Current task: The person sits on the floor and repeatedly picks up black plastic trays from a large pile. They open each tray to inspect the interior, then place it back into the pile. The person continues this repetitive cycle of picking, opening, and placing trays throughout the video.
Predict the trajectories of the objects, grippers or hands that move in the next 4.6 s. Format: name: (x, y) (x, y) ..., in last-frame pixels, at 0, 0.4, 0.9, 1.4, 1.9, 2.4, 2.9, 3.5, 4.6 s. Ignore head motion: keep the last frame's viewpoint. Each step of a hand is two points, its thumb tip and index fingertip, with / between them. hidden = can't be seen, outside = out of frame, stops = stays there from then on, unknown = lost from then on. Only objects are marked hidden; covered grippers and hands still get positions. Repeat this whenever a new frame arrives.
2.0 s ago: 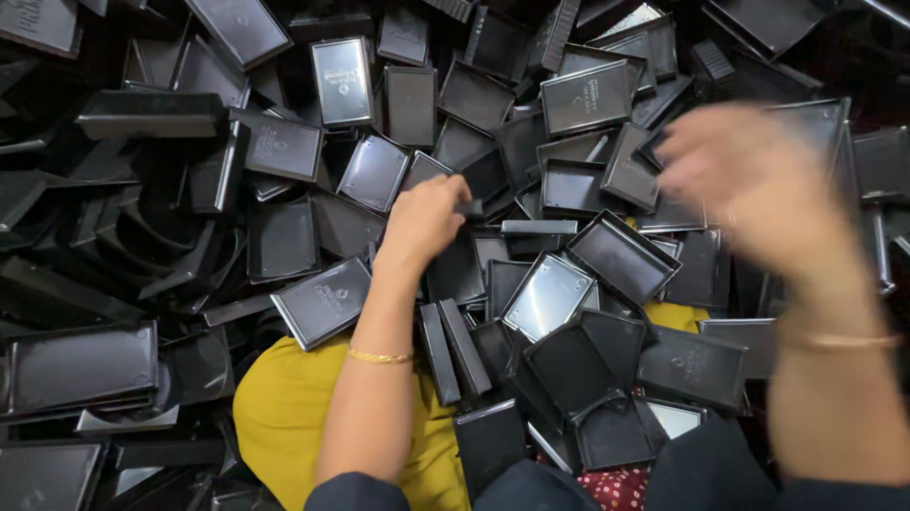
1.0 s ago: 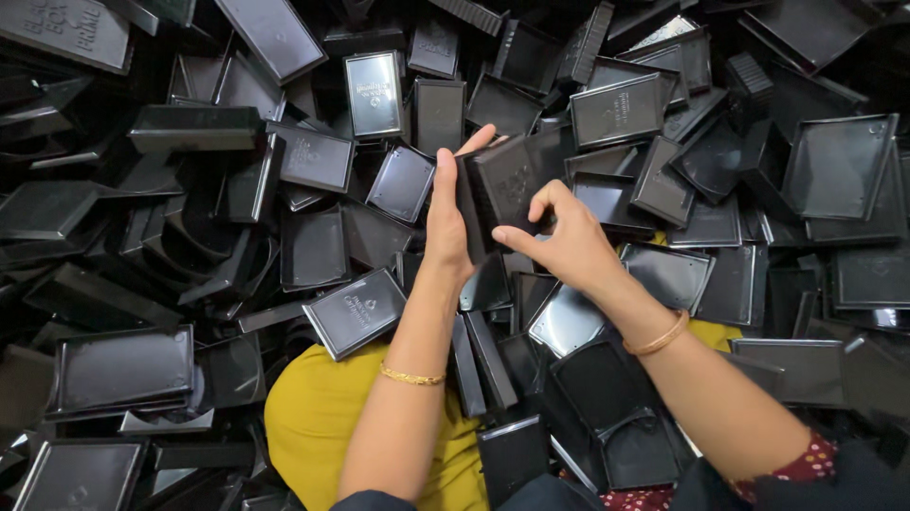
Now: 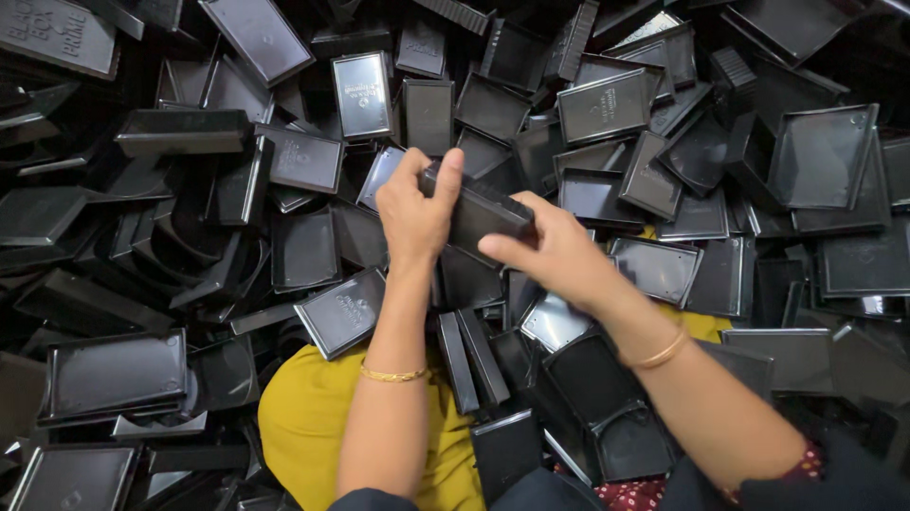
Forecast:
black plastic case with embossed lid: (479, 213) outside hidden hidden hidden hidden hidden hidden hidden
black plastic case with embossed lid: hidden hidden hidden (590, 202) (486, 230) (477, 203) (477, 206) (468, 213) hidden
left hand: (458, 156)/(432, 182) (500, 194)/(478, 191) (483, 253)/(477, 224) (441, 182)/(442, 155) (427, 156)/(451, 141) (399, 159)/(449, 142) (402, 157)/(457, 148) (411, 141)/(419, 176) (447, 167)/(451, 149)
right hand: (500, 235)/(499, 226) (792, 102)/(840, 67) (652, 161)/(664, 144) (614, 207)/(611, 184) (513, 184)/(522, 164) (474, 251)/(500, 167) (477, 250)/(498, 170) (497, 237)/(500, 205) (571, 196)/(578, 145)

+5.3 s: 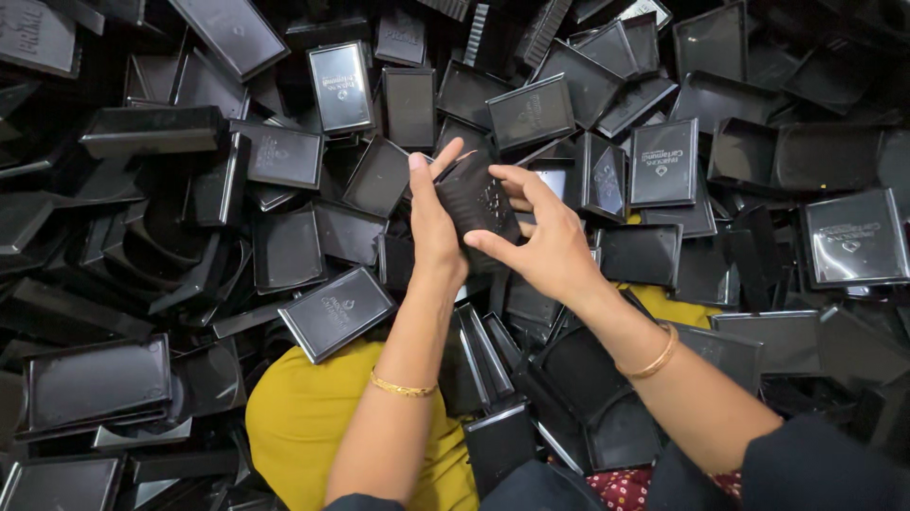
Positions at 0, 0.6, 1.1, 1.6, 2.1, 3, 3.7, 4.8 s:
black plastic case with embossed lid: (476, 203) (489, 221) hidden hidden hidden hidden hidden hidden
black plastic tray: (458, 210) (483, 229) hidden hidden hidden hidden hidden hidden
black plastic tray: (603, 176) (603, 176) (598, 177) (414, 170) (466, 239) (486, 243) hidden hidden
black plastic lid with ribbed edge: hidden hidden hidden (560, 146) (518, 256) (493, 235) hidden hidden
left hand: (411, 160)/(461, 143) (457, 152)/(440, 188) (581, 184)/(576, 132) (359, 155)/(390, 128) (456, 193)/(506, 192) (455, 177)/(456, 184) (445, 219)/(431, 185) (415, 169)/(461, 138)
right hand: (477, 240)/(498, 171) (519, 237)/(519, 210) (781, 93)/(794, 66) (557, 148)/(583, 125) (537, 217)/(532, 181) (511, 251)/(492, 222) (806, 79)/(842, 30) (500, 258)/(512, 188)

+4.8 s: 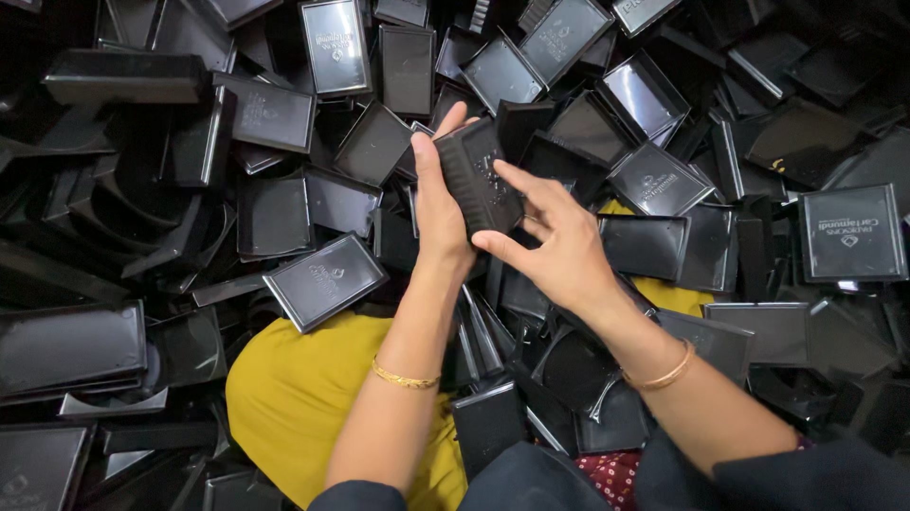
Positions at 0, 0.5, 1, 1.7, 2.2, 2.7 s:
black plastic case with embossed lid: (479, 177) (472, 197) hidden hidden hidden hidden
black plastic lid with ribbed edge: hidden hidden (528, 182) (531, 186) (592, 129) (591, 122)
shallow black plastic tray: (373, 143) (373, 143) (373, 143) (373, 143) (385, 133) (419, 145)
left hand: (413, 141)/(461, 111) (418, 109)/(413, 147) (478, 217)/(468, 202) (424, 133)/(425, 125) (436, 157)/(425, 137) (402, 143)/(392, 93)
right hand: (496, 239)/(512, 166) (497, 216)/(496, 183) (763, 83)/(837, 2) (582, 202)/(574, 170) (638, 151)/(629, 99) (598, 139)/(614, 100)

